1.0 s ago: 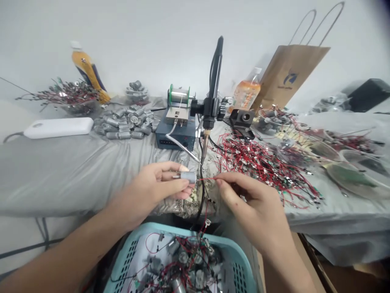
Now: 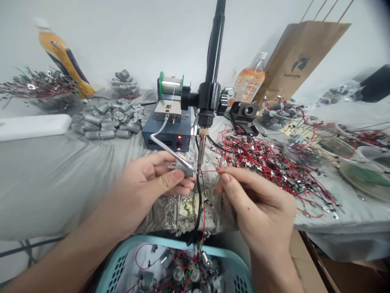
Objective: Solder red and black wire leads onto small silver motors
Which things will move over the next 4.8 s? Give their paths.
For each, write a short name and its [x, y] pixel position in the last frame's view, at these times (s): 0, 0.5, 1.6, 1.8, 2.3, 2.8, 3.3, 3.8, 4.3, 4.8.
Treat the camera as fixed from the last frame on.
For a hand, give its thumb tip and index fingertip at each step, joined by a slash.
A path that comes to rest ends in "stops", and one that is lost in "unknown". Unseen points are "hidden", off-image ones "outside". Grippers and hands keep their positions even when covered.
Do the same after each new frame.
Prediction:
left hand: [195, 170]/[188, 170] [196, 169]/[188, 172] [195, 171]/[187, 171] [197, 172]/[188, 171] [196, 172]/[189, 171] [197, 172]/[189, 170] [196, 172]/[190, 170] [194, 169]/[190, 167] [195, 170]/[190, 166] [186, 172]/[174, 162]
right hand: [221, 176]/[215, 173] [219, 177]/[216, 171] [222, 179]/[219, 171] [222, 178]/[220, 171] [221, 178]/[220, 170] [221, 179]/[219, 170] [220, 178]/[220, 170] [221, 178]/[220, 170] [222, 179]/[221, 170] [344, 198]/[339, 189]

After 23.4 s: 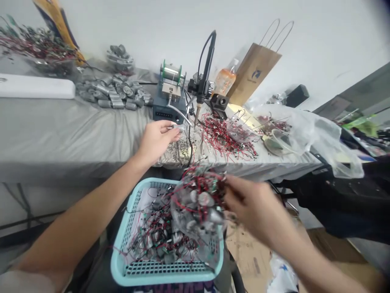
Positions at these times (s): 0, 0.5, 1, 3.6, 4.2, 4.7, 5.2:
clear plastic bowl: [199, 208] [184, 207] [179, 230] [292, 109] [242, 134] [262, 117] [246, 128]
bunch of wired motors: [200, 200] [175, 224] [171, 230] [197, 185] [197, 185] [197, 185] [173, 219]
right hand: [228, 191]/[221, 197] [209, 213]/[196, 200] [197, 243]/[196, 247] [334, 102]/[323, 97] [252, 110]/[255, 113] [272, 103]/[275, 106] [182, 240]/[165, 205]

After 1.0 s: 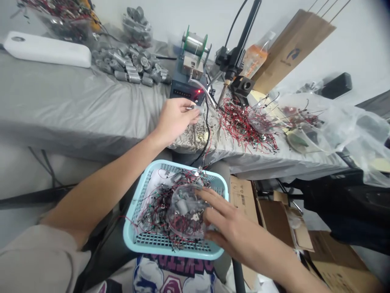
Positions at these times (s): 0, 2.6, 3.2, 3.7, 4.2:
clear plastic bowl: [187, 212] [344, 95] [263, 124] [294, 106] [276, 115]
bunch of wired motors: [183, 210] [214, 171] [214, 171] [214, 171] [184, 200]
left hand: [199, 112]/[199, 110] [203, 113]/[197, 111] [204, 116]/[198, 111] [206, 115]/[200, 112] [196, 114]/[199, 112]
right hand: [206, 226]/[206, 229] outside [282, 97]/[285, 101] [311, 88]/[314, 94] [190, 221]/[177, 186]

